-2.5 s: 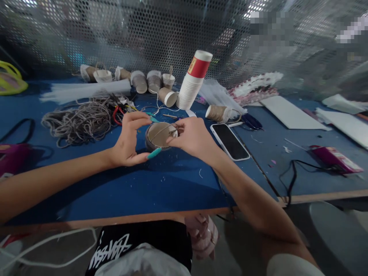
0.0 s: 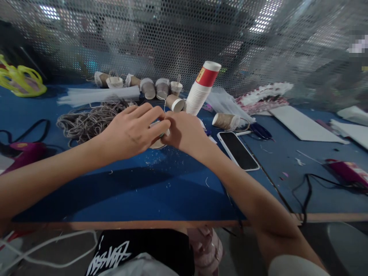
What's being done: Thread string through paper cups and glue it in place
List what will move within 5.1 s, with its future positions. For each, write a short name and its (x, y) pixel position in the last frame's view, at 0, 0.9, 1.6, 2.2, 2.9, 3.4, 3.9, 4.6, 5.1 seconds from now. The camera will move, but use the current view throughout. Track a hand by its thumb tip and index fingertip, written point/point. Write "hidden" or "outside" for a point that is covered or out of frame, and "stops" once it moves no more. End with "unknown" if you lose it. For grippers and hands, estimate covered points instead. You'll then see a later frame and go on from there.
twine-wrapped paper cup: (160, 139) (157, 141) (157, 137) (165, 136) (169, 118) (170, 117) (170, 117) (162, 118) (164, 120)
short piece of gray string: hidden hidden (162, 122) (166, 124) (170, 109) (171, 114) (171, 113) (175, 116) (175, 118)
left hand: (161, 130)/(163, 126) (151, 127)/(154, 132) (164, 115)/(155, 126) (163, 130)/(159, 130) (159, 115)/(152, 121) (157, 117)/(153, 120) (157, 120)/(155, 118) (158, 133)/(154, 108) (158, 132)/(158, 109)
right hand: (166, 133)/(165, 125) (163, 131)/(162, 122) (167, 135)/(172, 132) (173, 131)/(181, 130) (182, 120)/(183, 112) (179, 121)/(180, 108) (178, 120)/(179, 111) (171, 121)/(174, 117) (170, 116)/(168, 118)

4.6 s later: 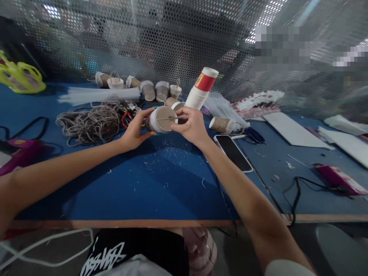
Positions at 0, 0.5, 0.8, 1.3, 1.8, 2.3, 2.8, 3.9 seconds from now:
left hand: (157, 133)/(154, 109) (157, 133)/(158, 110) (157, 134)/(159, 109) (158, 135)/(159, 110) (158, 136)/(160, 111) (159, 138)/(162, 114) (158, 137)/(160, 113) (157, 136)/(159, 112)
right hand: (170, 123)/(173, 118) (169, 118)/(167, 120) (169, 120)/(167, 120) (170, 120)/(167, 120) (171, 121)/(167, 121) (172, 123)/(170, 124) (170, 123)/(168, 123) (171, 125)/(169, 112)

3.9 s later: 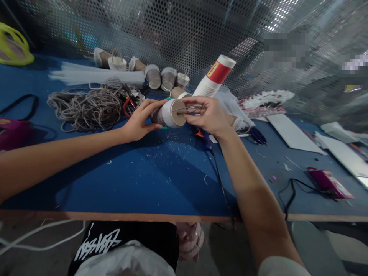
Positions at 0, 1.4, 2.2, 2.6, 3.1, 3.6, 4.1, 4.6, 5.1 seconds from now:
twine-wrapped paper cup: (171, 113) (165, 104) (163, 118) (167, 120) (167, 120) (167, 120) (164, 119) (184, 113) (173, 119)
short piece of gray string: (186, 110) (181, 103) (166, 97) (166, 97) (166, 97) (166, 97) (166, 97) (158, 105) (165, 90)
left hand: (163, 128)/(167, 101) (161, 120)/(159, 99) (160, 130)/(155, 106) (151, 134)/(151, 98) (171, 132)/(156, 135) (155, 82)/(150, 94) (136, 88)/(138, 91) (150, 113)/(141, 119) (157, 87)/(159, 88)
right hand: (180, 117)/(178, 102) (233, 82)/(237, 71) (201, 112)/(215, 138) (181, 122)/(198, 145) (166, 135)/(190, 153) (203, 105)/(209, 127) (156, 133)/(168, 107) (174, 128)/(187, 100) (166, 132)/(176, 107)

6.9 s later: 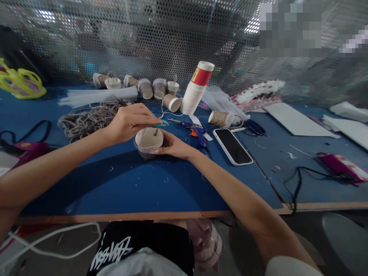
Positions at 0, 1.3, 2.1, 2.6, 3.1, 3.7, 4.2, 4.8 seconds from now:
twine-wrapped paper cup: (149, 143) (147, 145) (147, 145) (147, 145) (147, 145) (147, 146) (158, 139) (159, 141)
short piece of gray string: (156, 130) (154, 131) (149, 134) (148, 137) (149, 137) (151, 132) (153, 128) (161, 128)
left hand: (153, 121)/(162, 125) (154, 124)/(155, 122) (152, 128)/(155, 122) (155, 126)/(156, 124) (153, 125)/(153, 124) (152, 127)/(155, 120) (156, 118)/(153, 125) (156, 139)/(152, 136)
right hand: (153, 153)/(146, 129) (152, 127)/(150, 133) (155, 132)/(147, 128) (150, 132)/(147, 135) (147, 136)/(144, 131) (147, 147)/(149, 126) (153, 134)/(165, 127) (162, 133)/(160, 124)

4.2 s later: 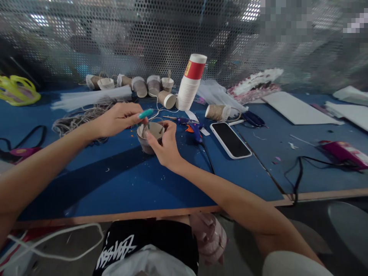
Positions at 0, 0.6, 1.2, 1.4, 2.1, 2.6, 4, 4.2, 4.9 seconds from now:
short piece of gray string: (144, 126) (151, 126) (153, 121) (153, 123) (154, 124) (157, 129) (159, 130) (160, 129) (164, 128)
left hand: (147, 116)/(146, 123) (148, 137)/(146, 135) (149, 135)/(146, 135) (148, 137)/(147, 135) (144, 139)/(149, 124) (154, 152)/(152, 126) (153, 148)/(150, 120) stops
right hand: (147, 133)/(159, 125) (155, 131)/(153, 122) (157, 123)/(149, 122) (157, 124)/(150, 129) (155, 125)/(153, 127) (159, 124)/(171, 130) (162, 127)/(168, 131) (163, 133)/(163, 125) (158, 133)/(156, 125)

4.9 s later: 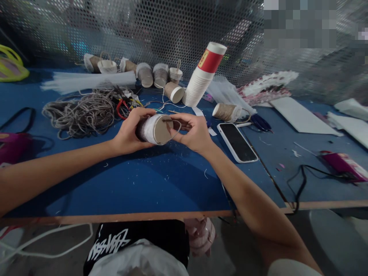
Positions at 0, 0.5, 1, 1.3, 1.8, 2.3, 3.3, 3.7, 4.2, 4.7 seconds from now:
twine-wrapped paper cup: (156, 130) (156, 130) (156, 132) (157, 132) (158, 131) (167, 120) stops
short piece of gray string: (173, 124) (174, 125) (177, 126) (176, 126) (176, 124) (168, 125) (160, 133) (160, 135) stops
left hand: (158, 144)/(154, 113) (159, 145)/(154, 114) (159, 146)/(156, 116) (160, 145)/(155, 117) (161, 145)/(152, 111) (163, 143)/(161, 128) (157, 138)/(157, 139) (158, 140)/(159, 140) (155, 137)/(158, 140) (153, 134)/(154, 138)
right hand: (166, 129)/(163, 120) (164, 130)/(164, 122) (163, 132)/(164, 123) (164, 132)/(164, 123) (166, 130)/(166, 122) (177, 122)/(173, 113) (177, 122)/(172, 112) (175, 123)/(172, 115) (175, 123)/(171, 119) (176, 123)/(172, 119)

